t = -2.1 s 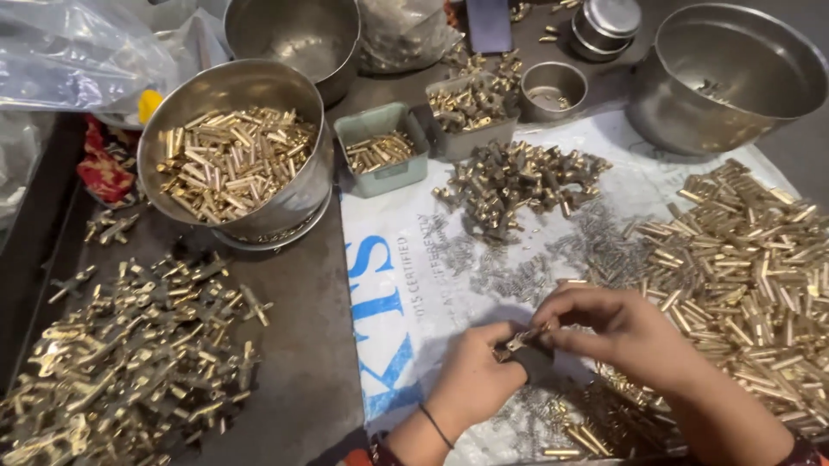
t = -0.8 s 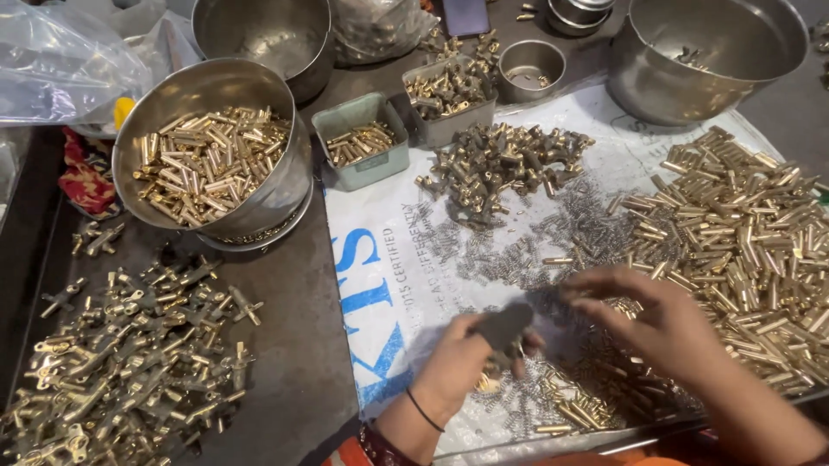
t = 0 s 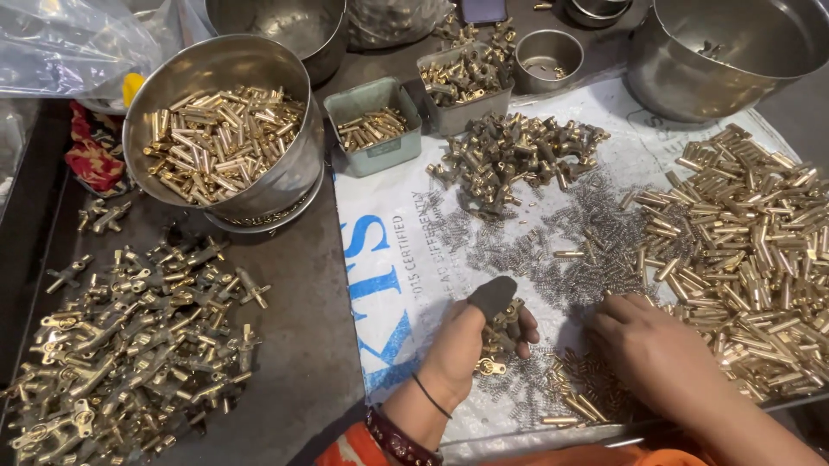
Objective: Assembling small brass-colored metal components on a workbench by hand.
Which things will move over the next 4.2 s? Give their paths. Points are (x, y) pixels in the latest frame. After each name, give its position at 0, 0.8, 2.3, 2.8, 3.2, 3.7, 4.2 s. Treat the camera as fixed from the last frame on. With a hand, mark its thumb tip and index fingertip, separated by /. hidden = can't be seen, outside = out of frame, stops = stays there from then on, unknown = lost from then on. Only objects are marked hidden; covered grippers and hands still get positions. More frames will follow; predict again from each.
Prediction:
black and brass terminal piece: (492, 360) (489, 358) (483, 342) hidden hidden hidden hidden
black and brass terminal piece: hidden hidden (474, 275) (517, 285) (532, 300) (514, 292) (510, 292)
left hand: (502, 285)/(527, 320) (490, 289)/(514, 286) (497, 283)/(504, 266) (528, 312)/(542, 289) (529, 328)/(534, 300) (525, 312)/(526, 294) (514, 314)/(517, 280)
right hand: (610, 344)/(588, 314) (518, 320)/(519, 302) (558, 246)/(558, 231) (542, 249)/(554, 234) (550, 301)/(542, 279) (545, 304)/(534, 283) (557, 289)/(551, 274)

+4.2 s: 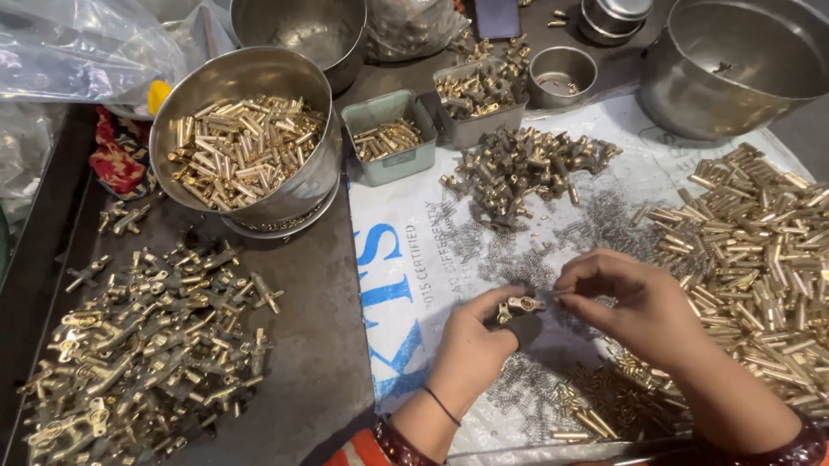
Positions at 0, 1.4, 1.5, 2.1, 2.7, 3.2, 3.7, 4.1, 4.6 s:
black and brass terminal piece: hidden (491, 353) (476, 338) hidden hidden hidden hidden hidden hidden
black and brass terminal piece: (521, 307) (500, 277) (469, 268) (125, 283) (563, 333) (560, 357) (556, 368) (545, 365) (525, 347)
small brass tube: hidden hidden hidden hidden (591, 297) (571, 343) (559, 358) hidden hidden
left hand: (524, 329)/(528, 295) (505, 305)/(509, 275) (480, 287)/(488, 260) (135, 297)/(104, 281) (572, 371)/(581, 337) (567, 383)/(582, 349) (585, 391)/(590, 380) (553, 344)/(563, 363) (520, 305)/(543, 354)
right hand: (568, 305)/(562, 290) (636, 251)/(638, 247) (661, 258)/(670, 259) (657, 291)/(664, 277) (627, 304)/(611, 282) (591, 337)/(574, 326) (581, 362)/(565, 344) (595, 345)/(581, 299) (591, 354)/(596, 334)

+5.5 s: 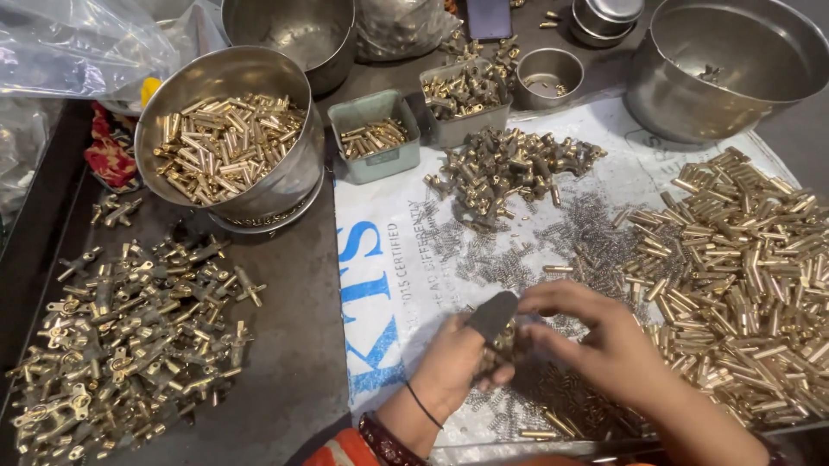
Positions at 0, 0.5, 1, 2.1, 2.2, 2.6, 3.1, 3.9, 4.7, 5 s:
black and brass terminal piece: (503, 344) (513, 361) (480, 320) (478, 323) (480, 324) (488, 349) (482, 351) (496, 357) hidden hidden
left hand: (505, 312)/(521, 338) (505, 298)/(562, 302) (476, 294)/(494, 311) (458, 293)/(484, 320) (465, 294)/(487, 321) (477, 324)/(494, 330) (474, 325)/(492, 333) (483, 337)/(506, 336) (485, 306)/(503, 327) (489, 313)/(497, 354)
right hand: (539, 329)/(528, 306) (536, 332)/(520, 335) (533, 291)/(524, 269) (495, 325)/(490, 306) (495, 326)/(494, 310) (504, 343)/(502, 328) (504, 344)/(500, 327) (517, 347)/(513, 329) (552, 198)/(549, 188) (569, 126)/(578, 124)

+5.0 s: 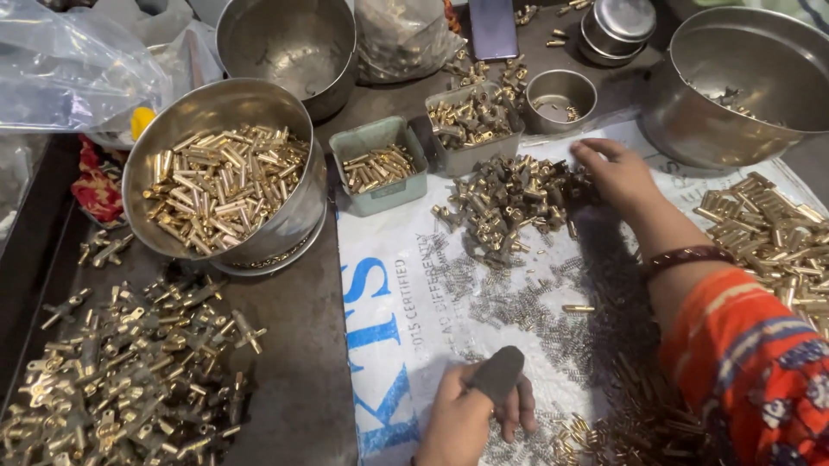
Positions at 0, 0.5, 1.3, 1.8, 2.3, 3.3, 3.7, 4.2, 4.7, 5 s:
black and brass terminal piece: hidden hidden hidden hidden (527, 409) (538, 362) (544, 394) (568, 423) (533, 437) (527, 430)
heap of black and brass terminal pieces: (512, 201) (498, 214) (497, 230) stops
small brass tube: hidden hidden hidden hidden hidden hidden (629, 366) (572, 411) hidden hidden
left hand: (506, 356)/(516, 402) (493, 350)/(521, 372) (462, 349)/(483, 320) (467, 346)/(480, 349) (528, 438)/(539, 406) (558, 391)/(563, 359) (561, 423)/(572, 389) (575, 453)/(593, 434) (552, 400)/(573, 403) (542, 397)/(560, 394)
right hand: (581, 147)/(589, 142) (545, 215)/(542, 201) (596, 286)/(598, 274) (593, 381)/(586, 369) (620, 412)/(610, 390) (644, 454)/(635, 424) (656, 385)/(642, 360) (596, 412)/(582, 401) (602, 408)/(592, 385) (603, 421)/(580, 397)

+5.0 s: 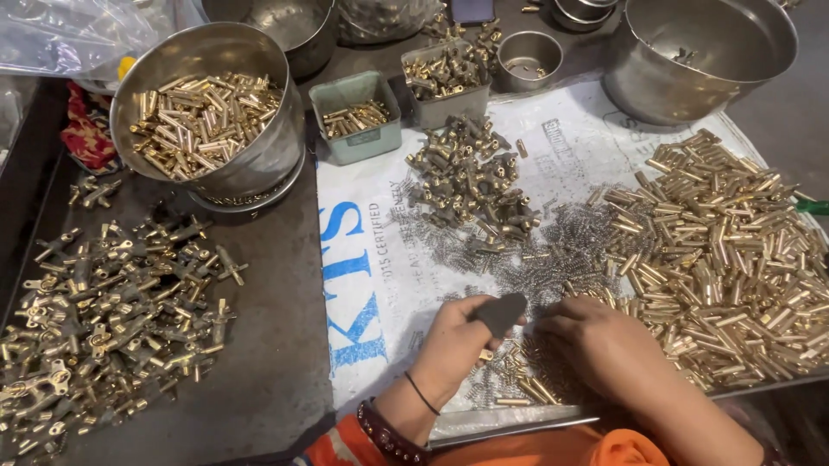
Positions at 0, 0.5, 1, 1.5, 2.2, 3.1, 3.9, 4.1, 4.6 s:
left hand: (503, 321)/(519, 318) (487, 310)/(503, 318) (511, 315)/(523, 338) (497, 300)/(516, 297) (524, 342)/(530, 320) (521, 339)/(525, 317) (517, 338)/(534, 314) (517, 329)/(526, 306) (519, 332)/(526, 313)
right hand: (558, 343)/(539, 325) (516, 330)/(515, 313) (508, 253)/(503, 238) (553, 271)/(550, 259) (559, 315)/(548, 291) (561, 316)/(550, 294) (545, 264)/(539, 251) (548, 257)/(540, 239) (550, 266)/(542, 245)

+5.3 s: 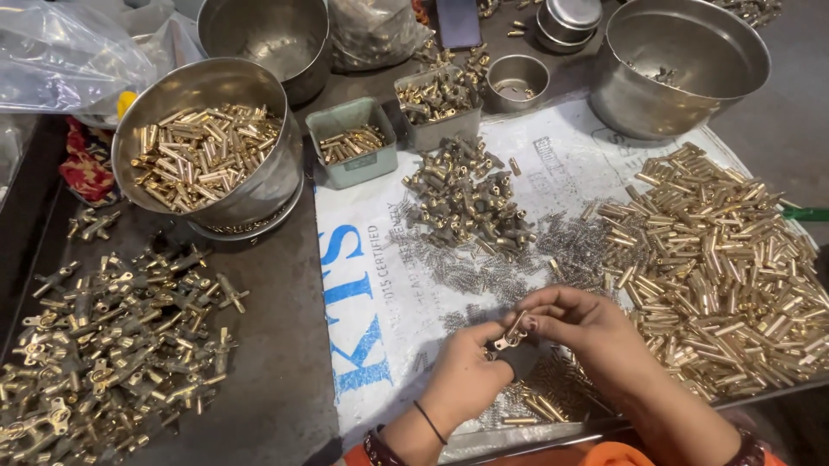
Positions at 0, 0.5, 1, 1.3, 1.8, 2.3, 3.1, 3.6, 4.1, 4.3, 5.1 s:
black and brass terminal piece: (513, 337) (490, 376) (487, 372) (484, 374) (481, 377) (493, 378) (481, 368) (477, 369) hidden hidden hidden
black and brass terminal piece: hidden hidden hidden hidden hidden hidden (482, 298) (465, 290) (495, 329) (497, 331) (514, 336)
left hand: (517, 363)/(524, 340) (511, 334)/(526, 348) (502, 327)/(516, 336) (487, 309)/(514, 343) (479, 321)/(497, 331) (508, 330)/(526, 338) (488, 318)/(503, 294) (477, 305)/(493, 279) (517, 343)/(529, 318) (520, 344)/(524, 320) (525, 362)/(524, 333)
right hand: (533, 321)/(522, 310) (561, 321)/(552, 299) (577, 360)/(551, 336) (572, 351)/(553, 338) (519, 355)/(515, 342) (534, 324)/(534, 318) (523, 290)/(515, 272) (555, 359)/(535, 335) (546, 338)/(547, 319) (544, 327)/(535, 310) (505, 255)/(517, 239)

